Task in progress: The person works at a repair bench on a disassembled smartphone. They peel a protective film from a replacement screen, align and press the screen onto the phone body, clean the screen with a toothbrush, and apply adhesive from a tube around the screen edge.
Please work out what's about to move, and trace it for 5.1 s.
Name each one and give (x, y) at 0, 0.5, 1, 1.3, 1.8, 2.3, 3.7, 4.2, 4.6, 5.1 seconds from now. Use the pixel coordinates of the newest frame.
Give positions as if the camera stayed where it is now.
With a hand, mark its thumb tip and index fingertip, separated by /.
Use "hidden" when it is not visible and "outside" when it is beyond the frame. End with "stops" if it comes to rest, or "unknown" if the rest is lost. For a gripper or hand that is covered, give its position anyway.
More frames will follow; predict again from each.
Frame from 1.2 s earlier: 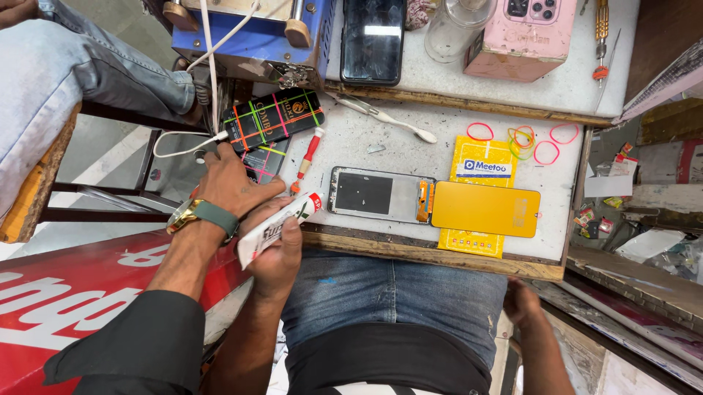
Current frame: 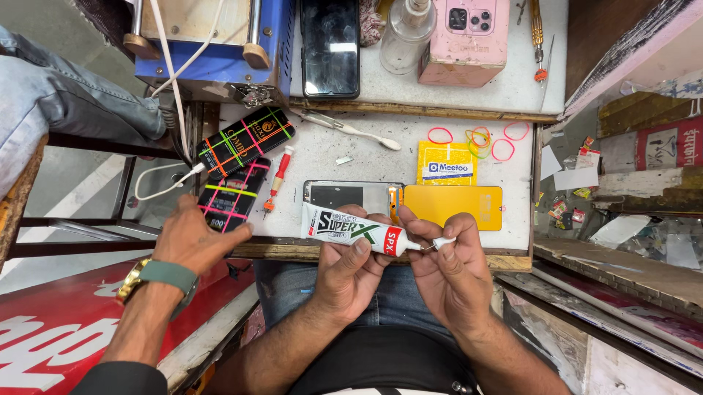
white Super X adhesive tube: (354, 230) (353, 233) (338, 237) (341, 231) (354, 242) (349, 234) (522, 59) stops
small white tube cap: (443, 242) (444, 244) (410, 250) (412, 246) (415, 248) (411, 251) hidden (530, 112) stops
left hand: (363, 243)/(363, 213) (363, 246)/(360, 214) (366, 255)/(355, 221) (371, 250)/(360, 218) (381, 255)/(370, 224) (379, 254)/(371, 226) (281, 213)/(275, 203) (304, 204)/(293, 201) (308, 208)/(303, 207) (347, 244)/(352, 250)
right hand: (448, 248)/(448, 234) (442, 253)/(448, 242) (410, 250)/(408, 242) (413, 247)/(407, 241) (423, 238)/(410, 254) (418, 247)/(405, 253) (546, 92)/(570, 68) (550, 143)/(571, 120) (396, 220)/(392, 207) (369, 236)/(364, 229)

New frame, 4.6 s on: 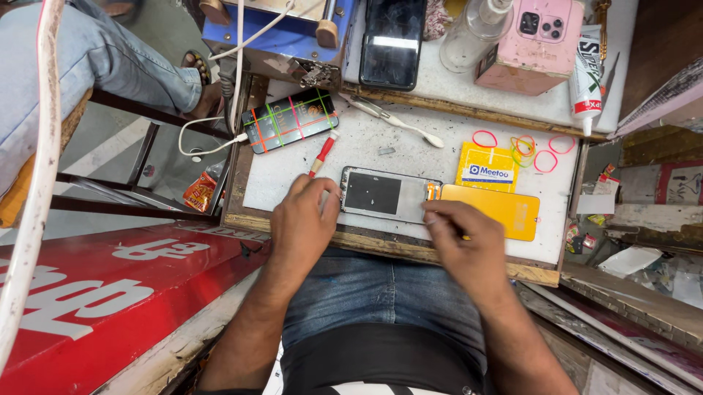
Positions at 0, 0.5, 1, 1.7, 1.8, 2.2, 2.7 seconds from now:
left hand: (341, 195)/(336, 194) (380, 235)/(384, 243) (389, 240)/(379, 227) (389, 237)/(380, 230) (388, 237)/(380, 229) (358, 224)/(353, 220) (343, 200)/(335, 203)
right hand: (431, 218)/(429, 205) (401, 231)/(395, 224) (407, 223)/(401, 220) (405, 223)/(399, 219) (404, 223)/(398, 220) (391, 211)/(382, 197) (366, 203)/(352, 182)

